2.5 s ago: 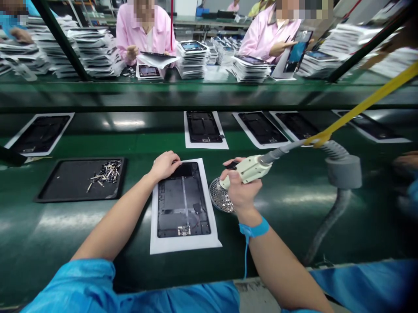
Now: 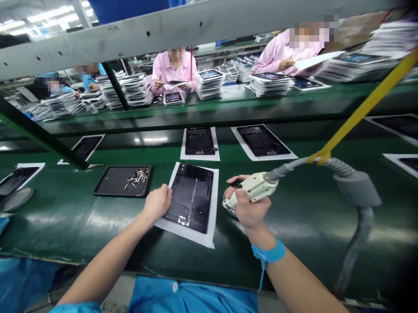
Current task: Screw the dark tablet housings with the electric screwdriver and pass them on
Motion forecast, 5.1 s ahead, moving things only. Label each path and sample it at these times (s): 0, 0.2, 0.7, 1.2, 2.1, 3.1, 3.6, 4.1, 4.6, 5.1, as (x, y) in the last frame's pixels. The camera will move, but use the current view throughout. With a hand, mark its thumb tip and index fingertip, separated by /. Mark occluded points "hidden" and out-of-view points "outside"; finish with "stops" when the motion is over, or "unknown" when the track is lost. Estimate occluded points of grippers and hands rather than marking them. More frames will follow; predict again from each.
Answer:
pale green electric screwdriver: (253, 189) (254, 186) (253, 186) (250, 186) (253, 181) (258, 181) stops
dark tablet housing on white sheet: (191, 197) (186, 178) (158, 136) (139, 144) stops
dark tablet housing on white sheet: (200, 141) (200, 141) (200, 141) (195, 138) (190, 148) (203, 236) stops
small metal part: hidden hidden hidden hidden hidden hidden (129, 179) (130, 179) (175, 193) hidden
left hand: (170, 191)/(169, 195) (165, 168)/(164, 172) (140, 137)/(138, 139) (189, 156)/(191, 156) (186, 167)/(188, 168) (145, 191)/(145, 194) (127, 183)/(128, 184) (129, 177)/(127, 176) (175, 193)/(177, 195) (179, 198)/(179, 199)
right hand: (235, 188)/(238, 180) (236, 185)/(239, 180) (232, 185)/(236, 178) (232, 185)/(234, 178) (234, 181)/(235, 176) (237, 180)/(238, 178) stops

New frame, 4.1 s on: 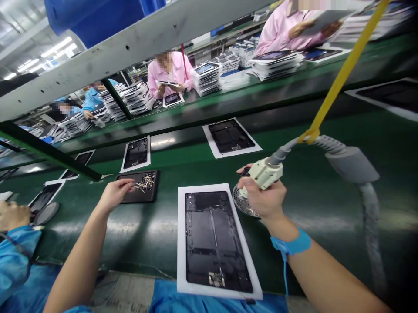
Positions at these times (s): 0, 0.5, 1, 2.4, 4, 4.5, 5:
pale green electric screwdriver: (263, 175) (262, 174) (262, 174) (262, 175) (193, 177) hidden hidden
dark tablet housing on white sheet: (214, 237) (214, 237) (214, 237) (214, 237) (214, 237) (213, 221) (207, 223)
small metal part: (138, 186) (182, 195) hidden hidden hidden hidden hidden
left hand: (136, 184)/(135, 183) (182, 195)/(184, 197) (186, 199)/(187, 201) (186, 185)/(188, 188) (186, 182)/(188, 187) (197, 190)/(196, 185) (204, 181)/(203, 185)
right hand: (241, 176)/(244, 172) (240, 177)/(243, 172) (240, 177)/(242, 175) (241, 176)/(246, 171) (177, 183)/(181, 179) unknown

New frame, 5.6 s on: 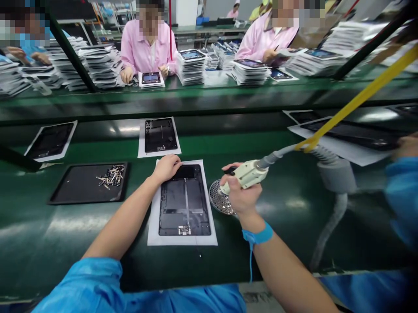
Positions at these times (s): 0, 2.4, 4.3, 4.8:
pale green electric screwdriver: (247, 175) (241, 186) (239, 173) (238, 173)
dark tablet housing on white sheet: (184, 199) (184, 206) (143, 258) (80, 269)
left hand: (181, 163)/(179, 165) (160, 206)/(155, 208) (99, 175)/(95, 195) (103, 168)/(101, 185)
right hand: (226, 175)/(230, 169) (223, 187)/(224, 179) (223, 174)/(222, 169) (223, 174)/(223, 169)

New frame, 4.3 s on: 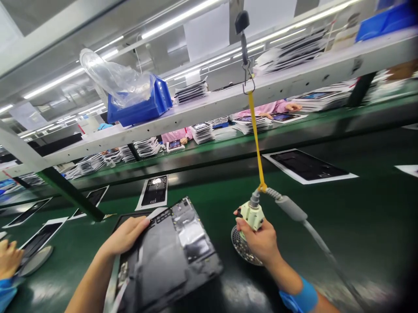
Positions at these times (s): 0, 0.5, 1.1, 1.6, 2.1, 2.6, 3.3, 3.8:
dark tablet housing on white sheet: (168, 256) (143, 254) (155, 249) (178, 162) (177, 184) stops
dark tablet housing on white sheet: (155, 190) (155, 190) (155, 190) (155, 190) (146, 187) (146, 187) (215, 278) (212, 284)
left hand: (147, 215)/(142, 232) (148, 211)/(145, 225) (156, 214)/(155, 228) (165, 168)/(168, 172) (148, 198)/(151, 197) (144, 201)/(145, 202) outside (151, 231)/(154, 232)

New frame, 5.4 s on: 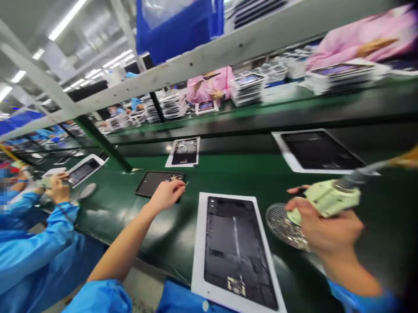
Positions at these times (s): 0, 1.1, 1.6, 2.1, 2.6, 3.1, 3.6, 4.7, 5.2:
pale green electric screwdriver: (327, 198) (354, 210) (349, 207) (349, 206) (341, 210) (337, 209) (334, 205) (231, 186) (352, 202)
dark tablet housing on white sheet: (236, 247) (236, 247) (236, 247) (236, 247) (236, 247) (236, 247) (236, 247) (236, 247) (245, 249)
left hand: (184, 185)/(186, 186) (227, 213)/(221, 204) outside/(261, 310) outside (219, 192)/(218, 197) (221, 194)/(219, 200) (222, 193)/(221, 199) (224, 194)/(222, 201) (232, 202)/(234, 200)
right hand: (309, 200)/(313, 204) (308, 202)/(314, 211) (308, 202)/(310, 212) (310, 202)/(314, 202) (302, 204)/(308, 200) (300, 203)/(307, 200) (295, 198)/(301, 193) (216, 189)/(220, 185) (309, 194)/(322, 190)

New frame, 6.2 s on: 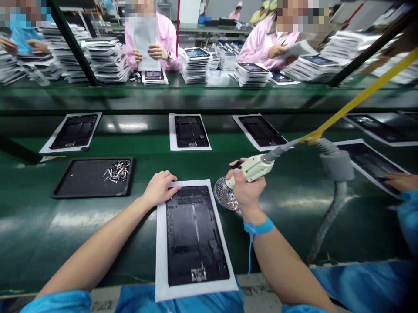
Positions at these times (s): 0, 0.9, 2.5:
pale green electric screwdriver: (253, 169) (217, 200) (251, 176)
dark tablet housing on white sheet: (195, 230) (190, 191) (183, 183)
left hand: (179, 186)/(176, 183) (180, 159)/(177, 163) (158, 176)/(158, 174)
right hand: (233, 168)/(238, 163) (200, 206)/(202, 191) (231, 176)/(233, 171)

